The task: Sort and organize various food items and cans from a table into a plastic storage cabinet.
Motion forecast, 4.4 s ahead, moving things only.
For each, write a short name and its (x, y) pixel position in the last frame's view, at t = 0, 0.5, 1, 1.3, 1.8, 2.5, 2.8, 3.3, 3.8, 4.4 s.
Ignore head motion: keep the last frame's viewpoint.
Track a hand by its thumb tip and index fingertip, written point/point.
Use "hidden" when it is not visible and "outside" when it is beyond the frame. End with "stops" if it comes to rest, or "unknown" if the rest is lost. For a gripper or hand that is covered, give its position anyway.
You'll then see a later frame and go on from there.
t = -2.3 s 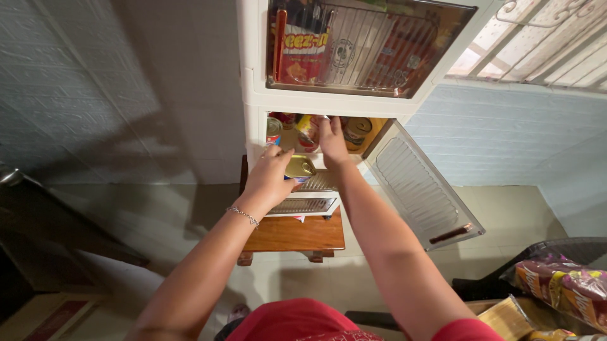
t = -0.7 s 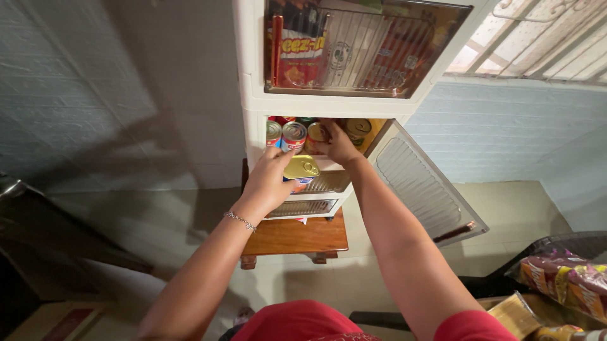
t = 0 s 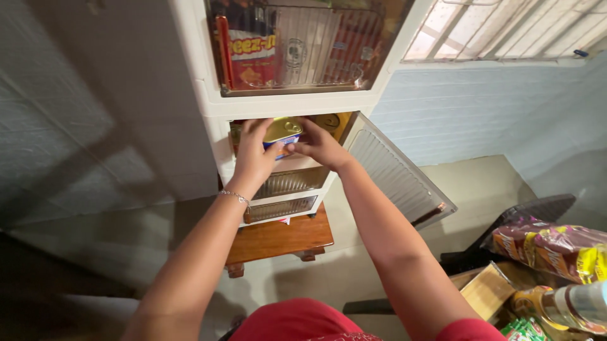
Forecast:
blue rectangular meat tin with gold lid: (283, 134) (274, 129) (266, 132) (265, 134) (263, 133) (263, 132) (263, 132) (269, 127) stops
left hand: (280, 144)/(271, 118) (272, 163)/(249, 125) (274, 175)/(257, 142) (275, 178)/(258, 148) (274, 180)/(255, 150) (277, 185)/(259, 154) (279, 185)/(261, 154) (298, 182)/(281, 143) (360, 207)/(345, 173) (464, 305)/(467, 275)
right hand: (290, 147)/(290, 121) (281, 131)/(283, 118) (271, 130)/(280, 111) (269, 132)/(279, 113) (276, 133)/(282, 118) (271, 135)/(273, 121) (277, 135)/(281, 119) (310, 143)/(311, 131) (379, 204)/(380, 191) (528, 322)/(530, 313)

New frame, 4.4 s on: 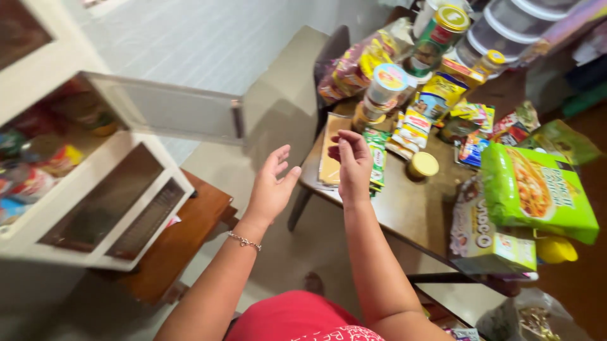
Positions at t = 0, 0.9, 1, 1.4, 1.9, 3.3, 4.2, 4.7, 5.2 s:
translucent ribbed cabinet door: (166, 109) (166, 109) (166, 109) (166, 109) (166, 109) (134, 137) (23, 160) (18, 164) outside
left hand: (298, 171)/(288, 146) (419, 161)/(411, 147) (420, 160)/(413, 147) (415, 158)/(408, 145) (398, 143)/(384, 125) (193, 203)/(190, 195) (4, 254)/outside outside (34, 248)/(20, 237)
right hand: (343, 140)/(341, 133) (421, 154)/(428, 145) (415, 158)/(428, 146) (409, 168)/(426, 152) (423, 130)/(432, 119) (174, 180)/(171, 179) (2, 242)/outside outside (42, 233)/(24, 223)

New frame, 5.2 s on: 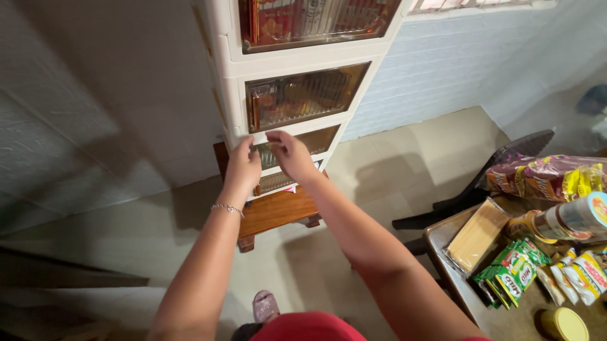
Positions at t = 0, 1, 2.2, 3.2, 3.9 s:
translucent ribbed cabinet door: (308, 144) (299, 140) (337, 158) (369, 159) (369, 159)
large bundle of green Milo sachets: (509, 273) (509, 273) (509, 273) (509, 273) (501, 263)
left hand: (256, 152)/(251, 138) (254, 170)/(253, 157) (352, 208)/(349, 190) (452, 236)/(446, 212) (494, 272)/(490, 253)
right hand: (274, 147)/(269, 133) (257, 153)/(265, 154) (358, 209)/(357, 196) (453, 224)/(456, 208) (503, 270)/(524, 260)

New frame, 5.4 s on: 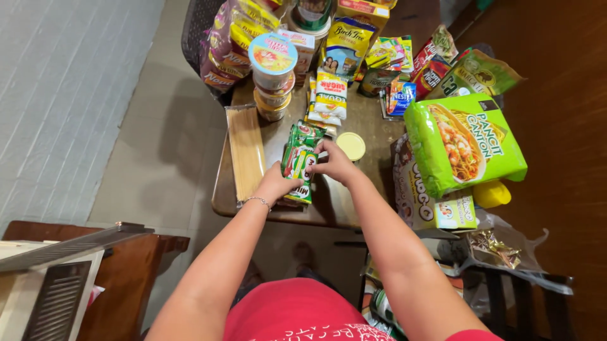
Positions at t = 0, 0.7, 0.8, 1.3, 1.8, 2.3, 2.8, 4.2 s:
large bundle of green Milo sachets: (302, 162) (306, 169) (306, 169) (301, 171) (308, 173) (304, 166) (296, 164) (239, 220)
left hand: (301, 183)/(290, 170) (296, 185)/(300, 157) (296, 182)/(301, 157) (286, 187)/(276, 156) (284, 183)/(288, 162) (302, 190)/(276, 142) (294, 177)/(272, 153) (212, 211)/(190, 217)
right hand: (308, 169)/(317, 153) (321, 176)/(301, 142) (324, 183)/(307, 157) (323, 186)/(319, 163) (313, 193)/(311, 167) (308, 181)/(315, 162) (323, 191)/(316, 160) (275, 235)/(248, 216)

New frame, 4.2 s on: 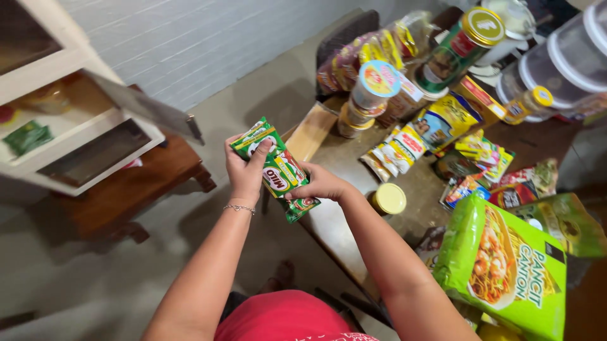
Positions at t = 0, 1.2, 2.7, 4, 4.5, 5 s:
large bundle of green Milo sachets: (274, 170) (10, 211) (1, 163) (200, 123) (314, 140) (339, 149)
left hand: (266, 141)/(248, 136) (51, 190)/(53, 178) (72, 158)/(83, 146) (197, 131)/(208, 123) (311, 152)/(319, 151) (328, 158)/(323, 152)
right hand: (289, 199)/(282, 173) (107, 220)/(109, 174) (97, 199)/(77, 141) (251, 144)/(242, 123) (333, 158)/(334, 149) (354, 164)/(366, 154)

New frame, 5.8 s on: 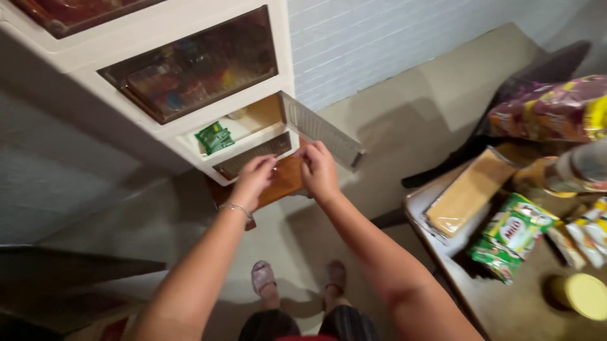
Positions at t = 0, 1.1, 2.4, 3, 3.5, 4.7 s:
small bunch of green Milo sachets: (214, 138) (211, 122) (226, 127) (289, 168) (438, 251) (565, 188)
Go noodle cup with yellow lid: (237, 115) (236, 110) (248, 108) (314, 146) (497, 226) outside
left hand: (273, 161)/(276, 158) (227, 132)/(226, 126) (228, 121)/(225, 111) (289, 163)/(289, 144) (417, 224)/(438, 221) (559, 175)/(560, 177)
right hand: (308, 162)/(300, 155) (230, 115)/(229, 106) (239, 111)/(255, 89) (303, 163)/(324, 145) (465, 235)/(507, 229) outside

